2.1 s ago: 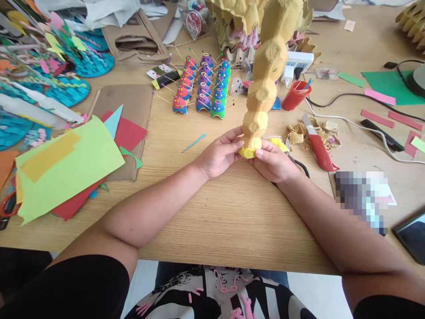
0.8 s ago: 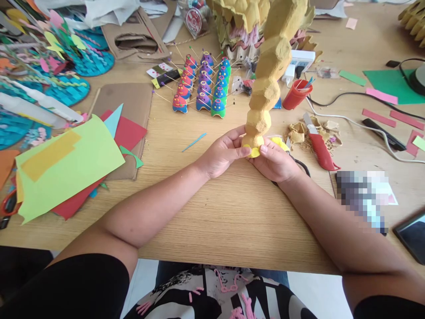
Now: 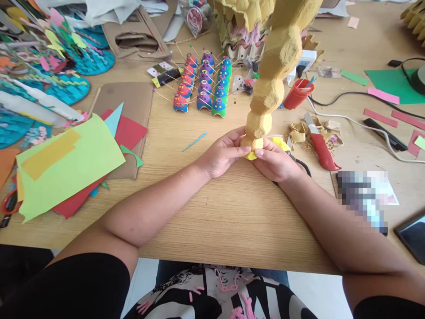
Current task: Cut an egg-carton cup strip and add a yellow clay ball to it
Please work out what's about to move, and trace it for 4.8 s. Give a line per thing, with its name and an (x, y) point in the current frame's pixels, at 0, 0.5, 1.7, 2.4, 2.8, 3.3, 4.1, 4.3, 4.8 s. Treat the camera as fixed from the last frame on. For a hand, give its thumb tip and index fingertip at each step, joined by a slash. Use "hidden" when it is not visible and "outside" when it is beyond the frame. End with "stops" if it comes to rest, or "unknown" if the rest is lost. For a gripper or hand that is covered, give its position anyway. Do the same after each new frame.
yellow clay ball: (251, 154) (251, 150) (252, 154) (250, 152) (249, 151) (247, 146) stops
left hand: (256, 146)/(260, 130) (248, 137)/(255, 126) (255, 144)/(258, 130) (254, 142)/(258, 129) (255, 147)/(258, 129) (258, 151)/(259, 126) (258, 145)/(261, 128) (258, 147)/(260, 128) (258, 149)/(261, 128)
right hand: (254, 150)/(254, 150) (262, 139)/(251, 146) (257, 145)/(252, 148) (258, 140)/(249, 146) (254, 145)/(249, 146) (254, 142)/(246, 142) stops

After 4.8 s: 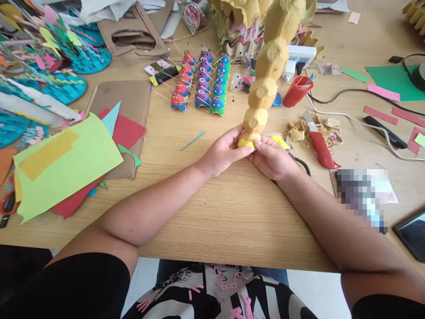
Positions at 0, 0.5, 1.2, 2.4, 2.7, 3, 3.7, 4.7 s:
yellow egg-carton cup strip: (267, 76) (263, 80) (266, 76) (272, 72) (276, 69) (272, 71) (262, 76) (270, 71)
left hand: (256, 148)/(259, 126) (254, 139)/(259, 128) (256, 143)/(260, 124) (252, 138)/(260, 124) (250, 136)/(257, 123) (252, 138)/(259, 123) (248, 133)/(255, 121) (252, 140)/(258, 123)

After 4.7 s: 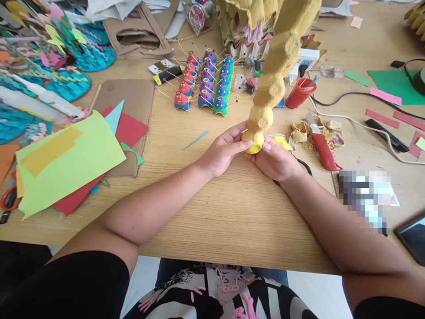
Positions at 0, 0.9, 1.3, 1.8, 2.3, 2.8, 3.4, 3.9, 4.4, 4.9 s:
yellow egg-carton cup strip: (276, 72) (282, 71) (280, 71) (281, 71) (278, 72) (274, 73) (276, 72) (275, 71) (271, 73) (268, 76)
left hand: (256, 140)/(262, 123) (256, 143)/(262, 126) (255, 148)/(258, 128) (250, 136)/(257, 127) (257, 142)/(259, 128) (254, 140)/(257, 129) (254, 142)/(253, 127) (254, 141)/(252, 124) (251, 137)/(250, 123) (250, 134)/(250, 123)

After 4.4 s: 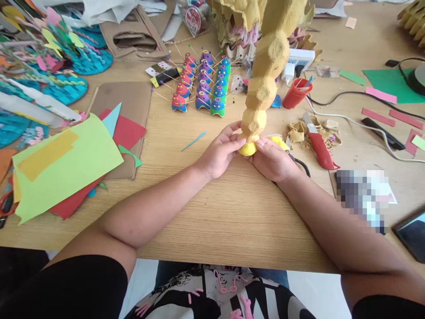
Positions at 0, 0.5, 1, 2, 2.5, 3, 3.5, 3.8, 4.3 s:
yellow egg-carton cup strip: (266, 74) (262, 77) (264, 78) (262, 78) (266, 82) (269, 75) (268, 75) (270, 75) (276, 72)
yellow clay ball: (248, 149) (247, 147) (245, 146) (247, 145) (251, 141) (254, 143) (256, 145) (257, 145) (257, 148)
left hand: (248, 138)/(246, 124) (247, 134)/(247, 123) (245, 132)/(249, 120) (247, 131)/(248, 123) (246, 129)/(248, 120) (248, 130)/(247, 115) (254, 139)/(250, 116) (251, 134)/(250, 116) (252, 140)/(251, 120)
right hand: (256, 139)/(249, 147) (256, 141)/(249, 147) (253, 144)/(248, 147) (254, 145)/(248, 146) (257, 143)/(251, 144) (263, 136)/(250, 139) stops

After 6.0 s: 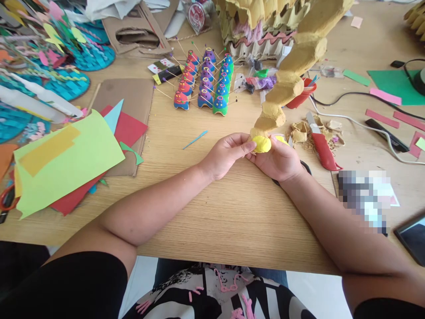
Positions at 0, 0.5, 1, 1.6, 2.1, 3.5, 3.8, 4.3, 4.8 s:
yellow egg-carton cup strip: (296, 73) (292, 75) (286, 78) (278, 72) (240, 70) (249, 74) (249, 74) (249, 71) (245, 70)
yellow clay ball: (262, 144) (261, 143) (259, 141) (257, 148) (253, 136) stops
left hand: (261, 140)/(255, 148) (258, 138)/(256, 144) (264, 144)/(253, 146) (255, 132)/(251, 149) (248, 125)/(252, 130) (247, 128)/(251, 133) (248, 128)/(251, 134) stops
right hand: (268, 132)/(257, 139) (269, 126)/(256, 137) (268, 125)/(254, 136) (270, 135)/(256, 147) (258, 144)/(256, 138) (247, 150)/(253, 145) (247, 149)/(254, 145) (248, 149)/(254, 145) (251, 149)/(254, 142)

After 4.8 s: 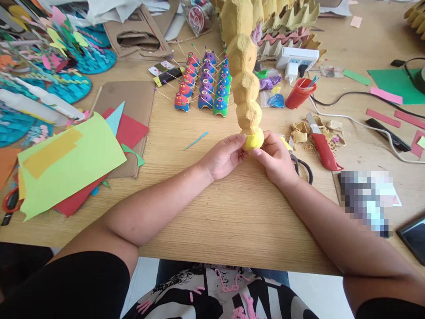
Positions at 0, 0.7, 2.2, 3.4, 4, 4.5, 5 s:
yellow egg-carton cup strip: (244, 72) (249, 73) (267, 70) stops
yellow clay ball: (253, 140) (254, 143) (256, 151) stops
left hand: (250, 131)/(251, 137) (252, 133)/(251, 140) (255, 141)/(256, 146) (256, 141)/(256, 145) (256, 142)/(255, 148) stops
right hand: (251, 150)/(254, 143) (257, 144)/(258, 146) (259, 143)/(255, 145) (261, 141)/(259, 146) (262, 140)/(260, 149) stops

